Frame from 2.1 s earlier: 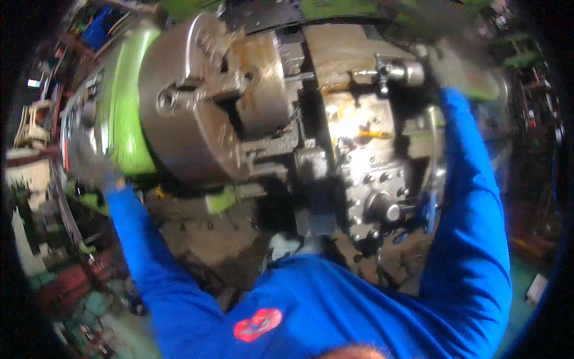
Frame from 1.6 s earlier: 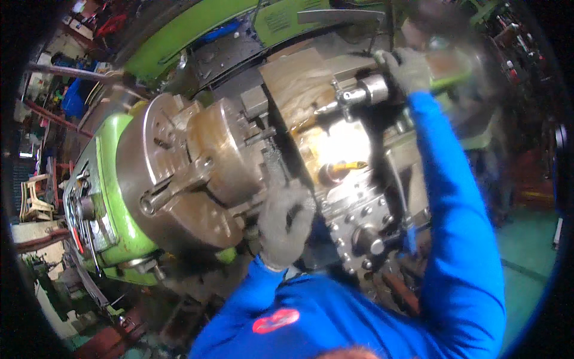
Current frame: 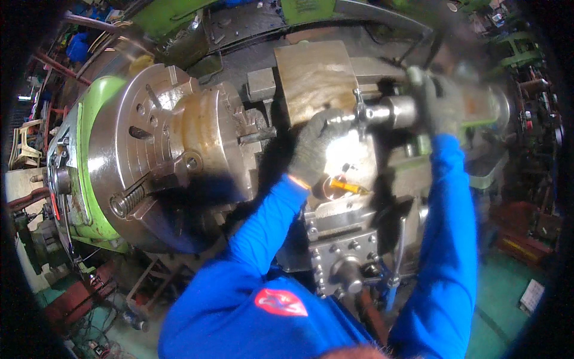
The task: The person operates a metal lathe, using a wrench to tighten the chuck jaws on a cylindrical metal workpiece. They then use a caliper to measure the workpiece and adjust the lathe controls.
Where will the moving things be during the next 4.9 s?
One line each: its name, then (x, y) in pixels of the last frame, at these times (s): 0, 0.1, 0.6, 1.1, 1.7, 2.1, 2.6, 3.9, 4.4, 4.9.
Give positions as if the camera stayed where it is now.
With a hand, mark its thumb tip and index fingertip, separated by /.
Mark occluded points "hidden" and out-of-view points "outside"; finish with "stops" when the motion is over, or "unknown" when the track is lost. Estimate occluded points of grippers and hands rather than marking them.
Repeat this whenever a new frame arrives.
steel tap holder with cross handle: (361, 115) (361, 115) (364, 117) (361, 114) (368, 124) (374, 119) (367, 107) stops
left hand: (339, 123)/(340, 111) (340, 124)/(341, 113) (339, 122)/(339, 119) (330, 124)/(331, 115) (295, 185)/(300, 162) (360, 125)/(364, 103) (351, 112)/(351, 100) (365, 112)/(357, 97) (361, 106)/(344, 96) (365, 110)/(350, 99)
right hand: (428, 80)/(434, 78) (427, 79)/(434, 79) (428, 80)/(436, 78) (425, 76)/(431, 80) (418, 73)/(420, 75) (443, 190)/(442, 183) (410, 196)/(420, 192) stops

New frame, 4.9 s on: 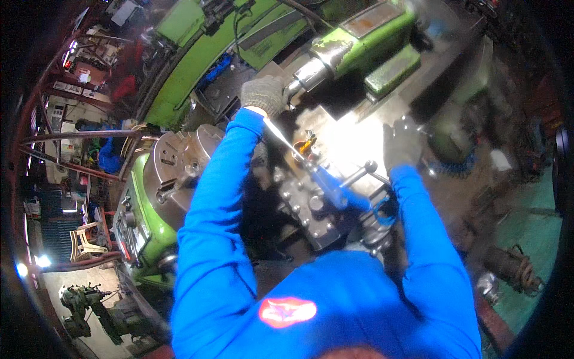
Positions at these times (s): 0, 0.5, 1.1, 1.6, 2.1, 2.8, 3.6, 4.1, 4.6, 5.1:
steel tap holder with cross handle: (291, 90) (291, 90) (291, 90) (292, 89) (292, 88) (293, 88) (290, 93) (298, 90) stops
left hand: (287, 92)/(278, 93) (290, 93)/(279, 92) (288, 92)/(280, 93) (289, 89)/(278, 92) (285, 90)/(275, 94) (288, 88)/(278, 94) (294, 119)/(294, 122) (300, 108)/(306, 103) (312, 118)/(317, 114) (306, 121)/(308, 115)
right hand: (388, 127)/(399, 123) (388, 127)/(399, 123) (388, 126)/(399, 122) (388, 125)/(399, 123) (388, 126)/(398, 123) (388, 126)/(398, 123) (392, 128)/(401, 121) (407, 139)/(413, 137) (399, 130)/(405, 126) (396, 128)/(405, 126)

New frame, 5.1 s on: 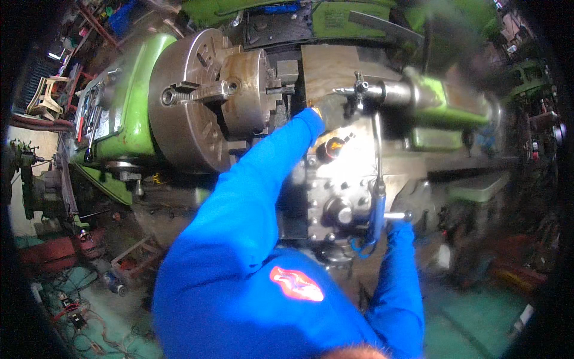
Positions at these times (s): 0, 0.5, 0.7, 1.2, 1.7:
left hand: (343, 117)/(348, 113) (339, 72)/(336, 68) (356, 77)/(357, 75) (355, 81)/(357, 79) (357, 59)/(340, 59)

